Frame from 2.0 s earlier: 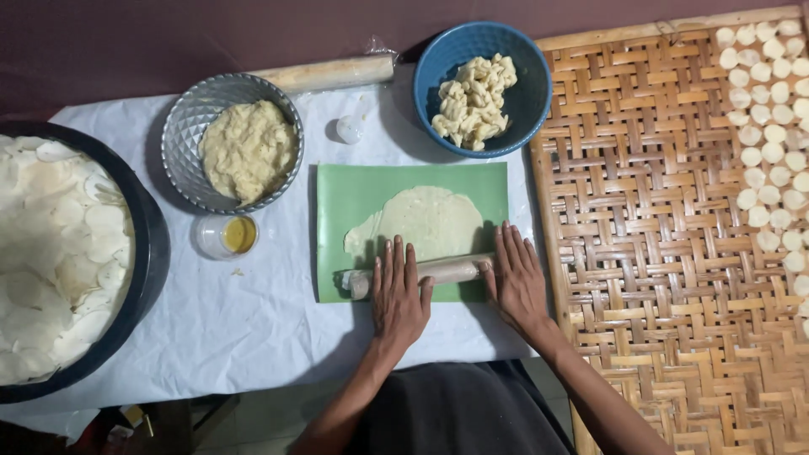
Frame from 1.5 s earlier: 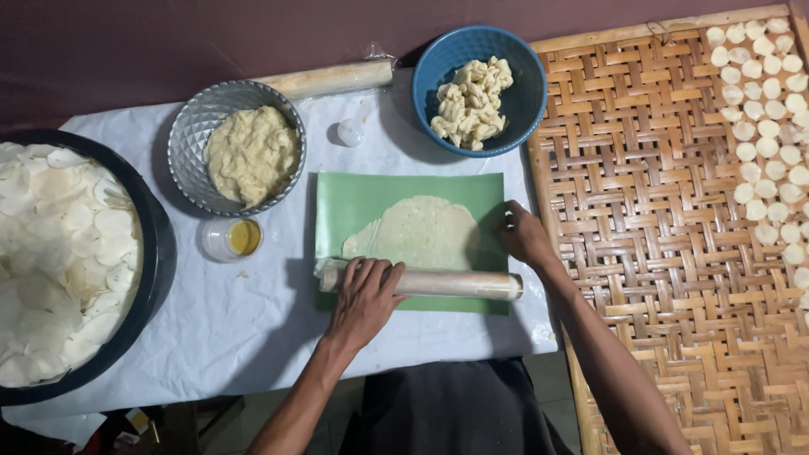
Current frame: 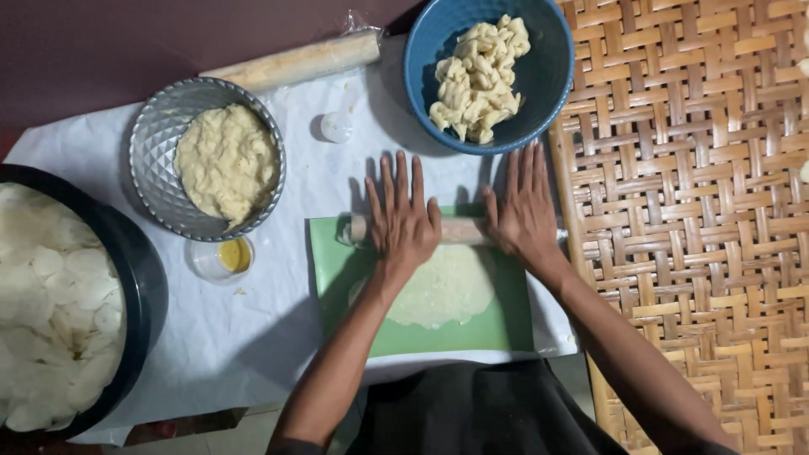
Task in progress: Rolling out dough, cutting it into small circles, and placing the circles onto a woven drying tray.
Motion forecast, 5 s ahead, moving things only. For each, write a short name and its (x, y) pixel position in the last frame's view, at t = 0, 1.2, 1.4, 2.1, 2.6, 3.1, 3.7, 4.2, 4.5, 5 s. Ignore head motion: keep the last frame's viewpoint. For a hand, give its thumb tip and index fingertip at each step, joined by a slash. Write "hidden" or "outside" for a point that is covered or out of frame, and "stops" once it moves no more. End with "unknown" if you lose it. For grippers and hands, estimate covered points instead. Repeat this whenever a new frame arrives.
plastic-wrapped rolling pin: (453, 230) (443, 247) (451, 244) (448, 198) (449, 194) (447, 197) (453, 245) (448, 248) (449, 282) (451, 272)
green plastic mat: (421, 281) (421, 281) (424, 276) (440, 236) stops
flattened dough sheet: (432, 278) (432, 278) (434, 269) (446, 230) stops
left hand: (433, 198)/(416, 157) (432, 262)/(416, 228) (428, 262)/(416, 229) (415, 153)/(397, 140) (404, 137)/(390, 126) (411, 144)/(391, 128) (414, 254)/(402, 221) (402, 200)/(379, 169) (398, 286)/(385, 251) (404, 270)/(387, 235)
right hand: (484, 191)/(513, 147) (504, 256)/(536, 230) (517, 301)/(531, 299) (523, 126)/(543, 103) (539, 148)/(558, 113) (497, 151)/(514, 118) (503, 255)/(515, 220) (477, 210)/(521, 170) (477, 294)/(499, 257) (471, 271)/(499, 229)

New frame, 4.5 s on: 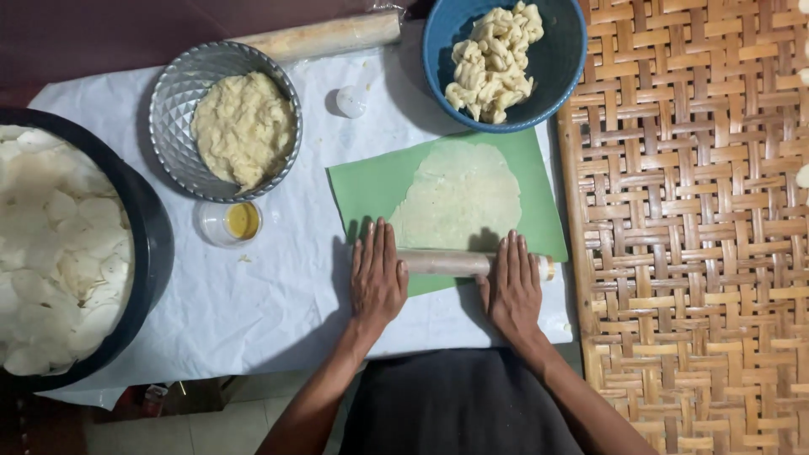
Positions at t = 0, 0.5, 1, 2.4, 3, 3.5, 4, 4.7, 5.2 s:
plastic-wrapped rolling pin: (451, 263) (454, 253) (451, 281) (344, 169) (351, 159) stops
green plastic mat: (447, 214) (447, 214) (447, 214) (465, 218) stops
flattened dough sheet: (459, 202) (459, 202) (459, 202) (478, 214) (479, 206) stops
small white round cutter: (351, 101) (351, 101) (351, 101) (351, 101) (401, 197) (414, 233) (416, 231) (442, 237) (438, 240)
left hand: (402, 260)/(392, 225) (409, 244)/(395, 209) (411, 302)/(397, 273) (384, 253)/(368, 246) stops
right hand: (479, 275)/(502, 239) (474, 253)/(504, 212) (489, 299)/(487, 265) (400, 162)/(398, 131) (395, 210)/(398, 173) (418, 247)/(413, 221) (423, 244)/(419, 215) (445, 252)/(448, 223) (450, 257)/(442, 226)

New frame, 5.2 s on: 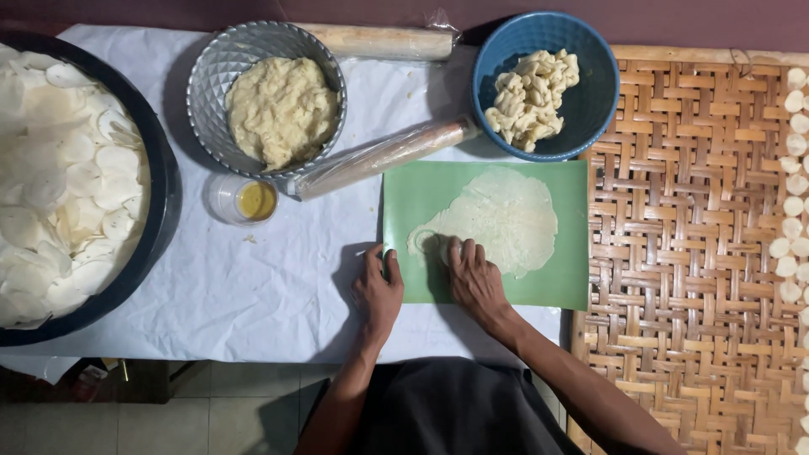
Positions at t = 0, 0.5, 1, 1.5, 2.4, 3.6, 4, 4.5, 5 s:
small white round cutter: (449, 253) (448, 254) (451, 222) (446, 224) (475, 216) (490, 220) (475, 243) (475, 242) (506, 260)
right hand: (459, 270)/(456, 239) (461, 271)/(456, 240) (456, 234)/(457, 207) (450, 237)/(450, 210) (480, 230)/(480, 205) (481, 230)/(497, 208) (478, 255)/(481, 230) (479, 258)/(482, 227) (497, 271)/(514, 244)

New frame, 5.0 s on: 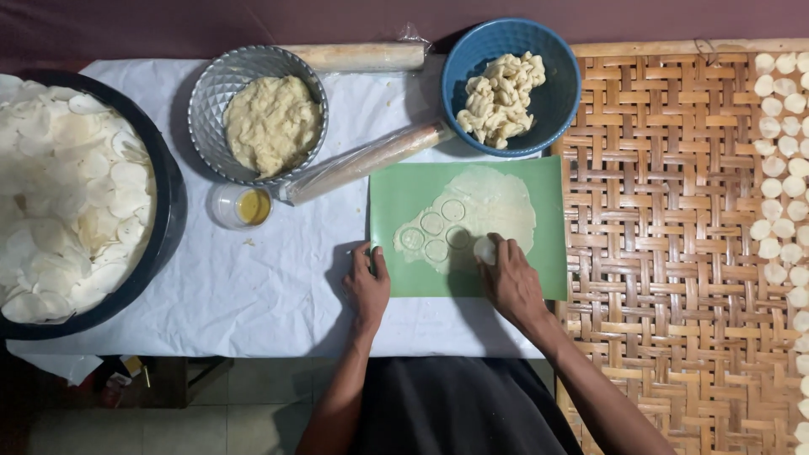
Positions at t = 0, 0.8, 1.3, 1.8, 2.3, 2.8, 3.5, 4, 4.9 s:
small white round cutter: (484, 250) (474, 257) (471, 260) (504, 257) (501, 254) (500, 254) (493, 235) (491, 234) (486, 212)
right hand: (476, 262)/(493, 236) (475, 273)/(478, 244) (477, 276)/(478, 246) (503, 274)/(511, 244) (499, 268)/(503, 241) (504, 269)/(498, 243) (488, 246)/(498, 225) (490, 248)/(493, 221) (486, 225)/(493, 202)

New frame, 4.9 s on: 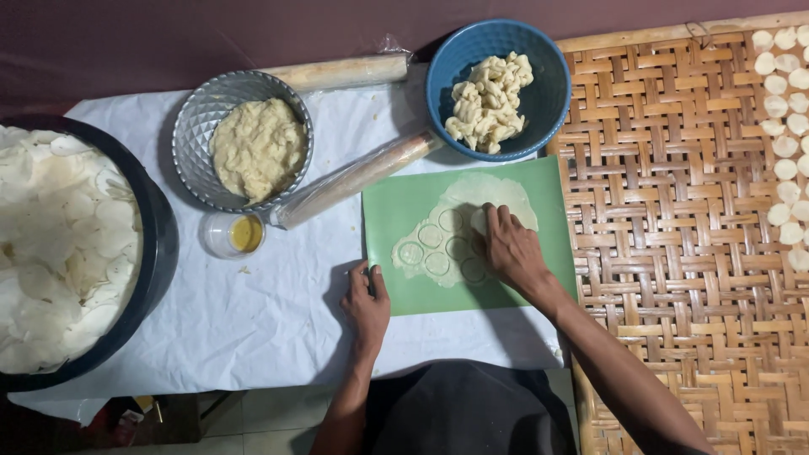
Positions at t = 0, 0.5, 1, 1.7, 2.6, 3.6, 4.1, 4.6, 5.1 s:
green plastic mat: (468, 238) (468, 237) (468, 238) (467, 239) (469, 239) (465, 254) (461, 269) stops
flattened dough sheet: (474, 230) (474, 230) (474, 230) (474, 230) (474, 230) (467, 244) (461, 260) stops
small white round cutter: (482, 220) (484, 219) (480, 223) (480, 220) (467, 198) (513, 196) (480, 213) stops
left hand: (377, 272)/(370, 265) (378, 271)/(370, 265) (376, 270)/(371, 264) (377, 271)/(369, 264) (377, 271)/(371, 265) (377, 287)/(368, 282) (375, 306)/(372, 307) (377, 302)/(375, 313) (377, 298)/(375, 311)
right hand: (483, 233)/(488, 209) (486, 233)/(483, 206) (488, 239)/(481, 210) (485, 234)/(485, 207) (474, 213)/(468, 185) (504, 199)/(528, 188) (487, 223)/(484, 197) stops

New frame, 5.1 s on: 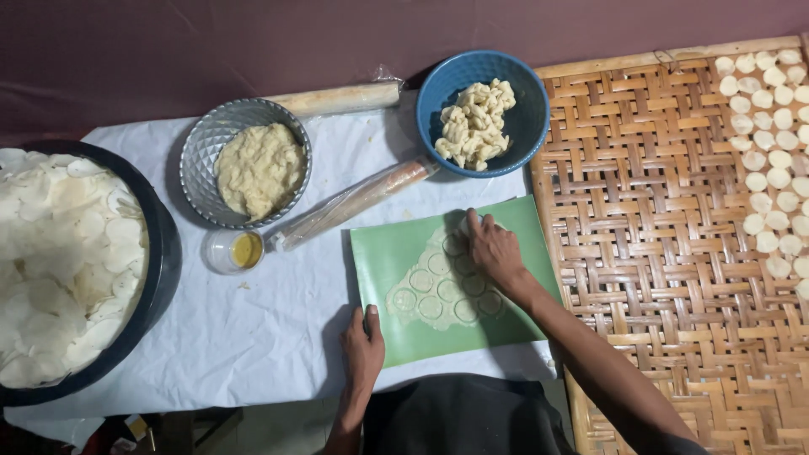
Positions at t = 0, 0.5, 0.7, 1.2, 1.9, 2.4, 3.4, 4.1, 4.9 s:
green plastic mat: (453, 283) (454, 283) (453, 283) (452, 281) (440, 269) (445, 269) (446, 267) (444, 268) (407, 203)
flattened dough sheet: (455, 273) (457, 273) (456, 274) (456, 274) (449, 263) (450, 261) (450, 261) (450, 261) (411, 195)
small white round cutter: (471, 225) (490, 247) (487, 249) (489, 249) (526, 244) (486, 256) (504, 244) (547, 233) hidden
left hand: (373, 312)/(372, 325) (368, 259)/(366, 278) (367, 259)/(366, 280) (366, 259)/(366, 280) (352, 260)/(357, 278) (354, 259)/(355, 282) (352, 259)/(355, 281) (371, 268)/(346, 278) (330, 283)/(325, 252)
right hand: (476, 235)/(473, 212) (496, 258)/(495, 238) (499, 260)/(493, 239) (498, 263)/(490, 235) (517, 245)/(532, 231) (490, 266)/(490, 246) (496, 252)/(507, 239) (538, 232)/(557, 218) (538, 270)/(492, 253)

